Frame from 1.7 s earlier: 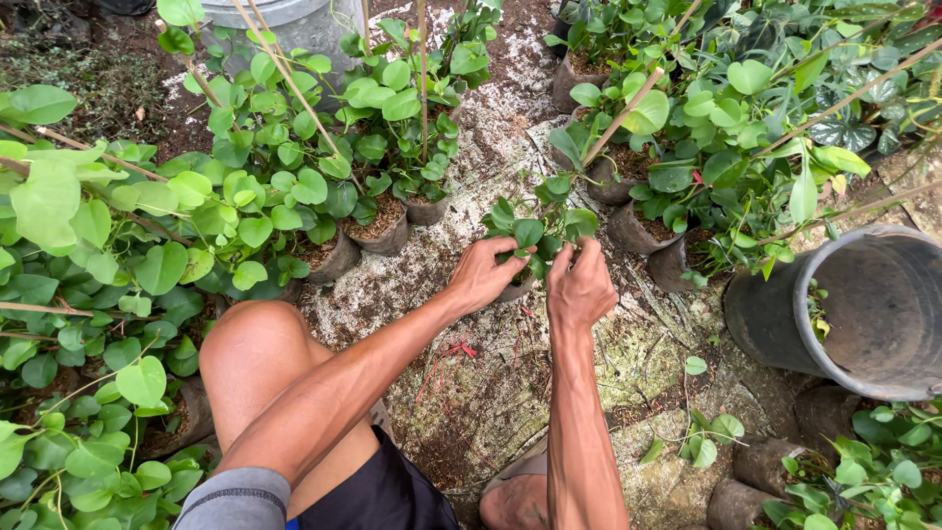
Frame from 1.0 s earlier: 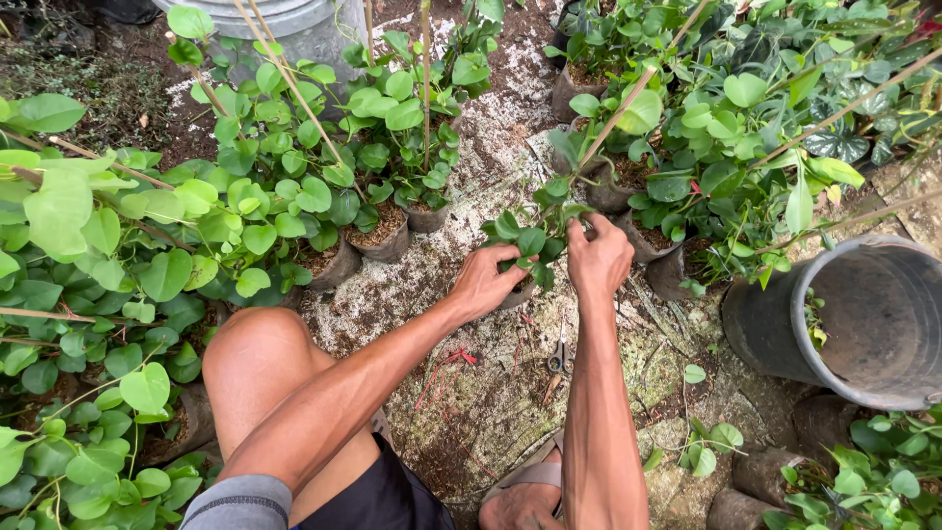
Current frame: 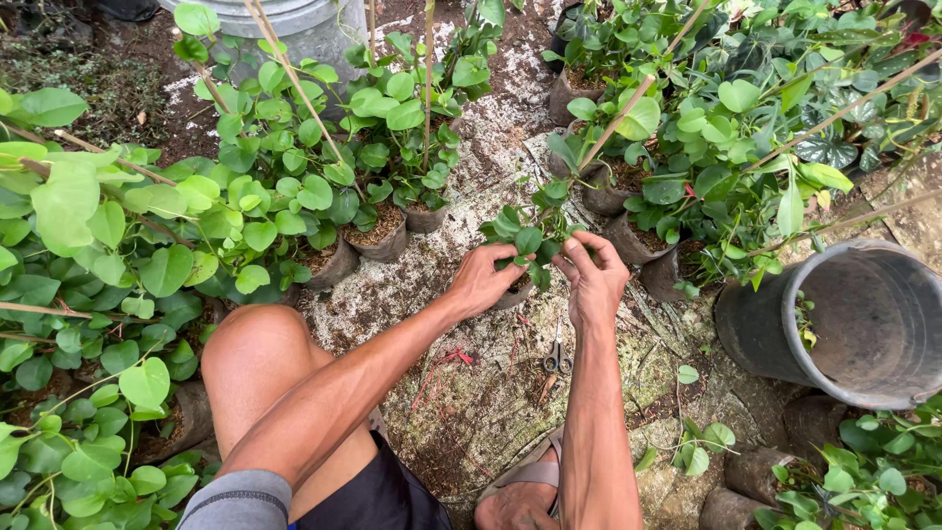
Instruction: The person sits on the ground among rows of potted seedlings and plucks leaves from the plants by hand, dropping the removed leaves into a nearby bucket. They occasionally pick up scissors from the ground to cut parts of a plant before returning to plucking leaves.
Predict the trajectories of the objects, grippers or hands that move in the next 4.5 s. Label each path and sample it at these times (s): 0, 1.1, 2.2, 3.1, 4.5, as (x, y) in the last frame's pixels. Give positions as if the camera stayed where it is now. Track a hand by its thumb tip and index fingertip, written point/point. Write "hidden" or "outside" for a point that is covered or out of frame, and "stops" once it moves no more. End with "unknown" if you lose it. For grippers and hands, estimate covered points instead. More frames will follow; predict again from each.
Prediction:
left hand: (523, 269)/(531, 257) (520, 246)/(515, 233) (529, 241)/(521, 236) (529, 245)/(532, 239) (529, 238)/(536, 229)
right hand: (572, 243)/(577, 234) (515, 278)/(523, 268) (506, 269)/(509, 269) (527, 253)/(534, 249) (557, 247)/(554, 235)

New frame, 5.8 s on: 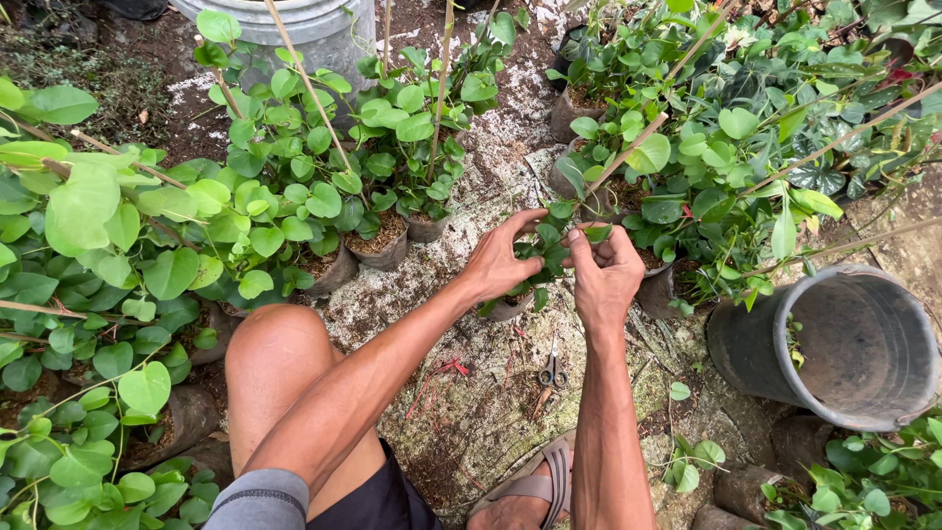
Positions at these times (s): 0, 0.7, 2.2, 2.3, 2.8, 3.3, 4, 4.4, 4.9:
staked seedling in a black grow bag: (546, 250) (551, 249) (528, 249) (525, 248) (524, 249) (527, 256) stops
left hand: (539, 266)/(542, 209) (553, 257)/(549, 235) (527, 204)/(543, 194) (527, 205)/(542, 198) (522, 209)/(527, 198) (527, 228)/(530, 215) (536, 242)/(542, 229) (538, 237)/(544, 223) (551, 222)/(547, 212)
right hand: (575, 231)/(579, 227) (590, 223)/(591, 222) (547, 216)/(546, 213) (545, 215)/(544, 213) (560, 253)/(577, 227) (556, 259)/(560, 245) (542, 242)/(555, 219) (557, 236)/(565, 229) (580, 251)/(586, 245)

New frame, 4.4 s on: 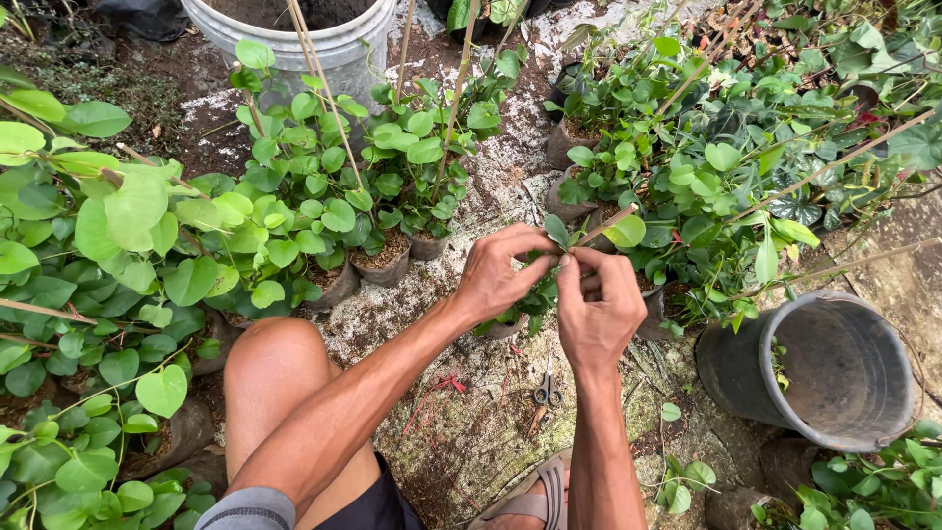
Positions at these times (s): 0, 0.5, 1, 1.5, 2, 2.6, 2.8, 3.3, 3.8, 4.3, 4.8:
small metal scissors: (548, 387) (548, 387) (548, 387) (548, 387) (550, 380) (564, 373) (621, 317) (599, 292) (596, 286) (597, 283) (667, 288)
left hand: (548, 259)/(554, 246) (561, 246)/(557, 236) (563, 261)/(567, 222) (578, 258)/(574, 247) (579, 255)/(575, 248) (571, 255)/(572, 245) (574, 253)/(575, 245) (570, 257)/(571, 251) (573, 266)/(574, 258) (574, 266)/(575, 260) (576, 257)/(575, 248)
right hand: (569, 258)/(576, 252) (589, 273)/(594, 267) (597, 258)/(596, 254) (593, 247)/(596, 244) (546, 381)/(558, 369) (556, 380)/(564, 375) (612, 334)/(625, 315) (595, 331)/(623, 290) (595, 321)/(620, 278) (597, 317)/(620, 274) (657, 313)/(685, 282)

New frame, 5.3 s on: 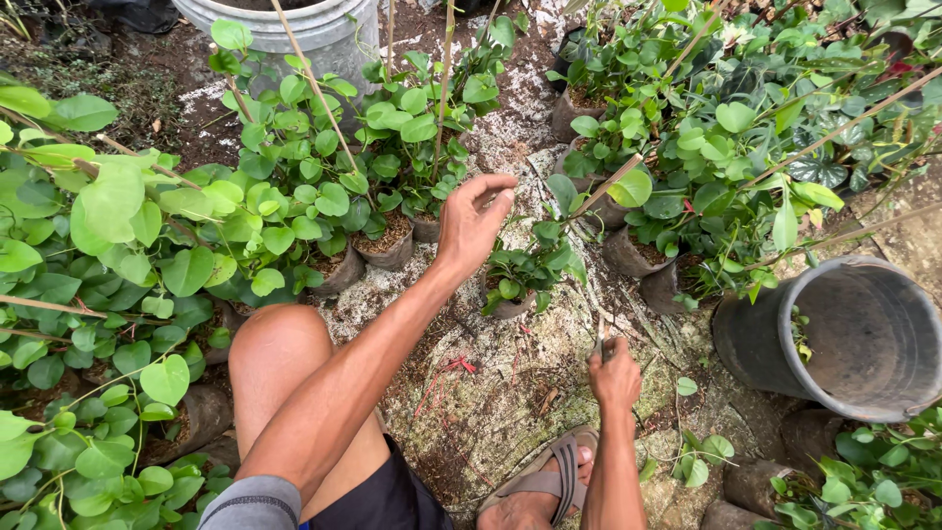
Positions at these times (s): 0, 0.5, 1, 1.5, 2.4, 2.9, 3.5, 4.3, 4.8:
small metal scissors: (602, 340) (582, 355) (577, 356) (579, 358) stops
staked seedling in a black grow bag: (540, 258) (540, 258) (540, 258) (546, 262) (555, 258) stops
left hand: (509, 199)/(515, 184) (510, 266)/(491, 255) (511, 261)/(516, 252) (509, 279)/(513, 268) (522, 287)/(538, 275) (520, 275)/(528, 259) (531, 262)/(537, 258) (529, 262)/(539, 242) (526, 284)/(548, 264)
right hand: (599, 354)/(609, 348) (588, 365)/(587, 353) (570, 359)/(576, 347) (557, 352)/(561, 335) (536, 288)/(546, 273) (560, 273)/(566, 269) (574, 264)/(582, 259) (579, 268)/(584, 260) (585, 283)/(588, 277)

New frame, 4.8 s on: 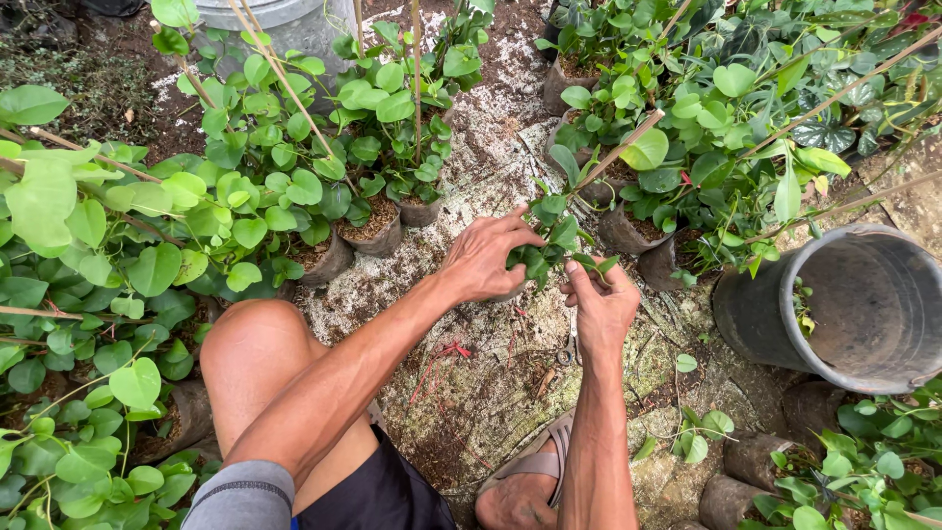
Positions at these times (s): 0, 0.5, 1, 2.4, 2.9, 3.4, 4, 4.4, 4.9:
left hand: (511, 268)/(534, 246) (490, 265)/(517, 246) (506, 264)/(520, 242) (523, 245)/(524, 238) (531, 255)/(538, 246) (542, 247)/(539, 229) (550, 249)/(546, 208) (551, 262)/(541, 206) (550, 251)/(540, 198)
right hand: (571, 265)/(576, 258) (536, 285)/(539, 273) (538, 235)/(546, 231) (538, 265)/(538, 255) (545, 249)/(557, 225) (585, 220)/(591, 210) (570, 226)/(574, 220) (583, 220)/(587, 212) (575, 191)/(592, 172)

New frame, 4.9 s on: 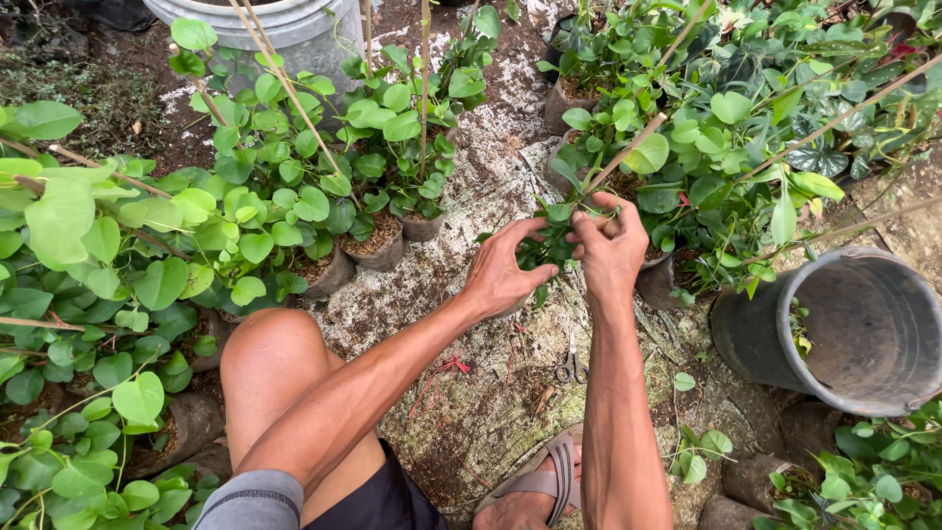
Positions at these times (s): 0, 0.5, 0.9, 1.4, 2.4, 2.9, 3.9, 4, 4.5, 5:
staked seedling in a black grow bag: (549, 247) (550, 249) (551, 249) (550, 262) (539, 269) (540, 266) (536, 268) (538, 270) (552, 269) (538, 273)
left hand: (552, 273)/(543, 220) (553, 274)/(547, 223) (550, 275)/(545, 228) (541, 254)/(543, 205) (554, 250)/(555, 218) (556, 249)/(558, 221) (556, 250)/(556, 212) (557, 252)/(558, 215) (554, 256)/(556, 216) (542, 261)/(539, 220)
right hand: (578, 214)/(594, 197) (582, 210)/(602, 203) (596, 226)/(613, 205) (567, 326)/(568, 309) (512, 312)/(518, 299) (475, 329)/(471, 343) (525, 296)/(520, 289) (517, 296)/(531, 291) (527, 293)/(526, 291) (543, 300)/(534, 296)

